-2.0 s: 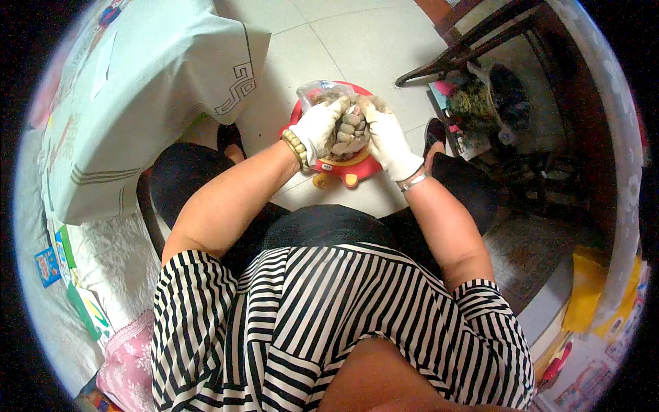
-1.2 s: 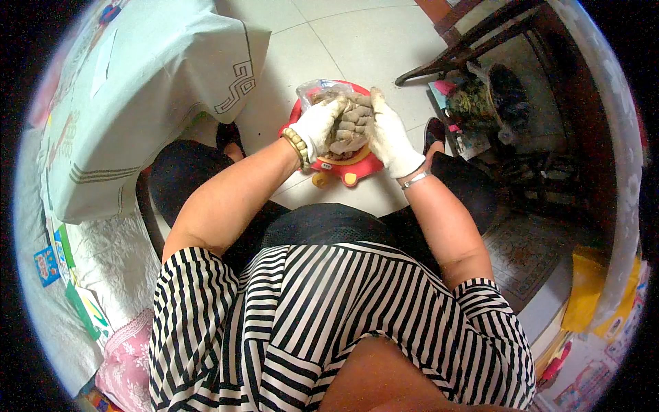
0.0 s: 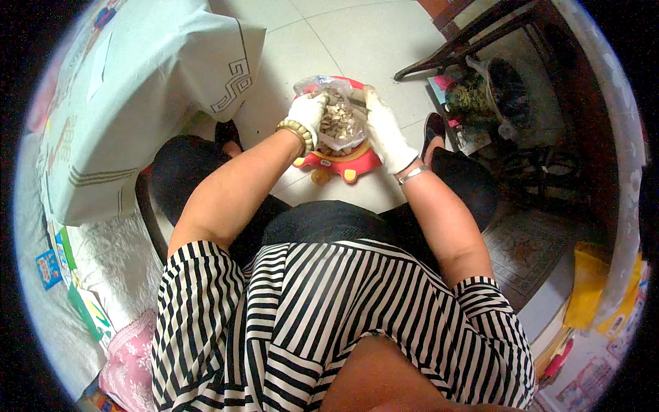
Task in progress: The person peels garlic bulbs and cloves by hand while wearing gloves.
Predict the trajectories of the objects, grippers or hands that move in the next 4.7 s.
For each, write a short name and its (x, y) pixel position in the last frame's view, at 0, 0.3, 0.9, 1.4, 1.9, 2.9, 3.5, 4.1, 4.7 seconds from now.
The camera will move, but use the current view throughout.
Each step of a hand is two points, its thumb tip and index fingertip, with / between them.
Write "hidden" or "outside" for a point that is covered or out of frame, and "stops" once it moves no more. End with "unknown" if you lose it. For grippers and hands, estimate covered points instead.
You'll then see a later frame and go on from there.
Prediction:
white garlic bulb: hidden hidden hidden hidden hidden hidden hidden (361, 108) (353, 93)
left hand: (327, 94)/(332, 96) (337, 98)/(338, 93) (347, 105)/(347, 102) (338, 98)/(338, 94) (334, 94)/(341, 97) (346, 103)/(344, 95) (337, 105)/(337, 104) (337, 111)/(332, 109) (354, 93)/(358, 88)
right hand: (371, 87)/(351, 93) (371, 87)/(351, 90) (380, 81)/(353, 85) (392, 81)/(359, 82) (405, 101)/(390, 99) (322, 133)/(325, 121) (344, 157)/(349, 153) (370, 100)/(358, 109) (369, 84)/(349, 105)

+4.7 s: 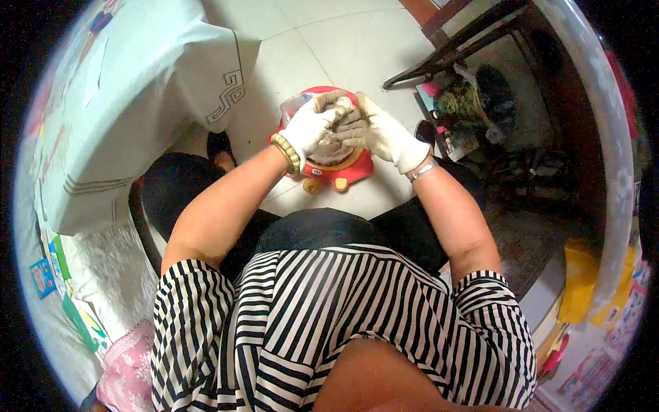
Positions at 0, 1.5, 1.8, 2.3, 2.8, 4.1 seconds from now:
white garlic bulb: (344, 104) (336, 123) (339, 126) (339, 124) hidden hidden
left hand: (345, 105)/(348, 99) (333, 112)/(330, 106) (338, 127)/(338, 117) (346, 140)/(341, 113) (345, 106)/(344, 106) (352, 104)/(351, 108)
right hand: (359, 95)/(340, 116) (342, 122)/(331, 122) (332, 130)/(320, 126) (335, 128)/(326, 125) (341, 117)/(328, 112) (348, 126)/(338, 114)

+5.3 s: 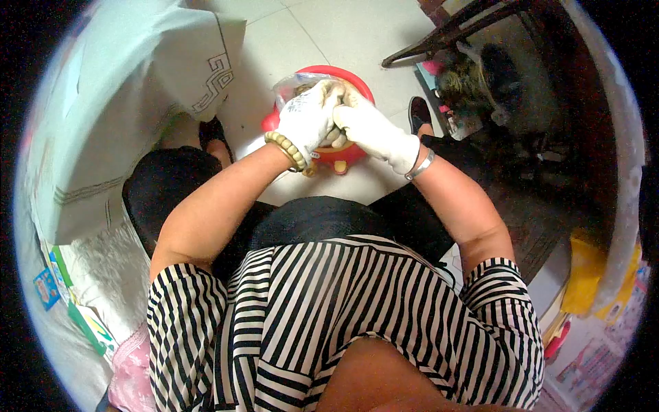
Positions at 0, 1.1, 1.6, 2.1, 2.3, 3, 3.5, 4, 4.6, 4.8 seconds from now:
left hand: (339, 99)/(339, 89) (333, 82)/(331, 87) (350, 120)/(341, 84) (328, 80)/(327, 79) (325, 76)/(333, 81) (343, 99)/(348, 90) (343, 102)/(348, 87) (343, 90)/(337, 75) (344, 102)/(349, 73) (341, 100)/(348, 73)
right hand: (335, 114)/(322, 100) (329, 99)/(313, 92) (334, 104)/(320, 91) (339, 97)/(328, 89) (344, 100)/(333, 84) (345, 114)/(329, 88) (348, 110)/(336, 89) (350, 88)/(339, 79) (355, 80)/(343, 79) (351, 85)/(336, 82)

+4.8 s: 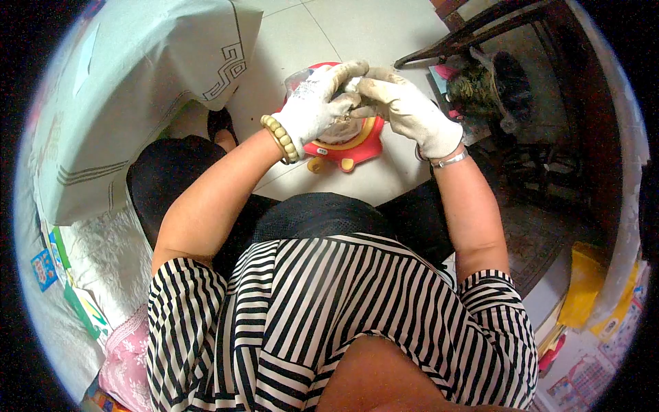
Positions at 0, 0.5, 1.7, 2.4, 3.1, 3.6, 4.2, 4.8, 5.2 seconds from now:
white garlic bulb: (353, 85) (361, 97) (354, 90) (359, 88) (348, 82) (341, 82) (353, 80) (355, 78) (359, 75)
left hand: (354, 96)/(362, 69) (362, 112)/(368, 84) (362, 100)/(361, 76) (350, 77)/(361, 70) (346, 75)/(352, 71) (348, 78)/(352, 73) (354, 85)/(357, 72) stops
right hand: (365, 81)/(351, 77) (362, 103)/(345, 91) (362, 83)/(349, 82) (369, 83)/(352, 78) (363, 82)/(353, 77) (362, 84)/(355, 79) (366, 77)/(359, 77) (363, 79)/(357, 74) (367, 78)/(364, 72)

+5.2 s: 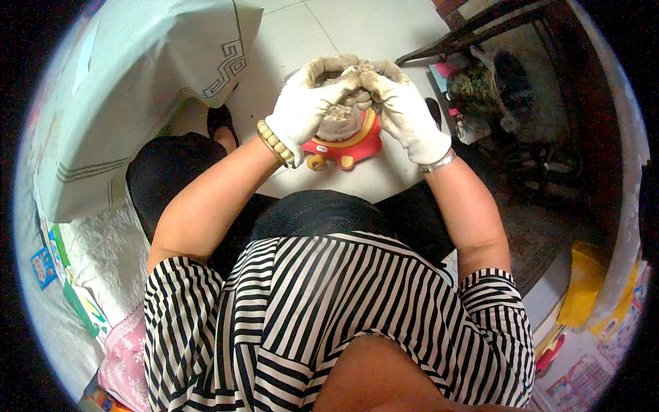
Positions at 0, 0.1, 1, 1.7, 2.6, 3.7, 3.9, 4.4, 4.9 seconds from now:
white garlic bulb: (357, 71) (357, 71) (354, 71) (352, 68) (346, 78) (342, 85) stops
left hand: (355, 79)/(352, 66) (354, 77)/(353, 66) (340, 72)/(349, 67) (339, 71)/(351, 59) (349, 84)/(349, 70) (340, 83)/(341, 80) (341, 80)/(341, 75) (340, 80)/(339, 72) (334, 81)/(332, 72)
right hand: (366, 74)/(362, 68) (367, 73)/(364, 67) (369, 72)/(367, 65) (369, 73)/(365, 65) (356, 74)/(353, 71) (353, 77)/(345, 76) (349, 82)/(338, 80) (345, 87)/(334, 85) (340, 91)/(326, 85)

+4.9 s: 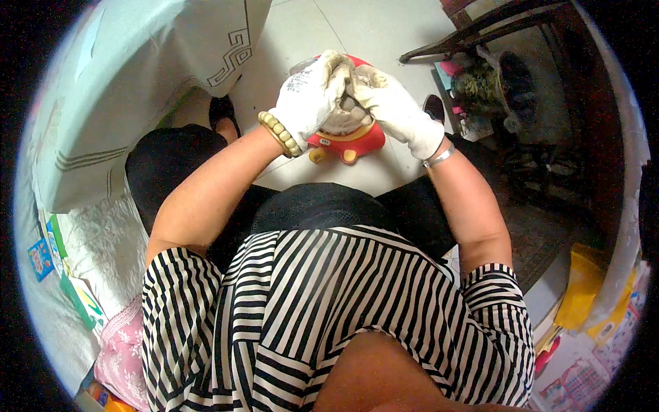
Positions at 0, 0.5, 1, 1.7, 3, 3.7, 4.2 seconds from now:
white garlic bulb: (349, 79) (349, 80) (355, 93) (357, 85) stops
left hand: (344, 74)/(341, 64) (322, 56)/(337, 59) (315, 51)/(329, 53) (312, 44)/(328, 57) (351, 94)/(347, 78) (357, 101)/(349, 94) (349, 94)/(346, 87)
right hand: (350, 84)/(335, 77) (350, 82)/(337, 78) (367, 65)/(333, 72) (378, 56)/(342, 61) (376, 53)/(337, 66) (380, 51)/(334, 69) (368, 59)/(335, 71)

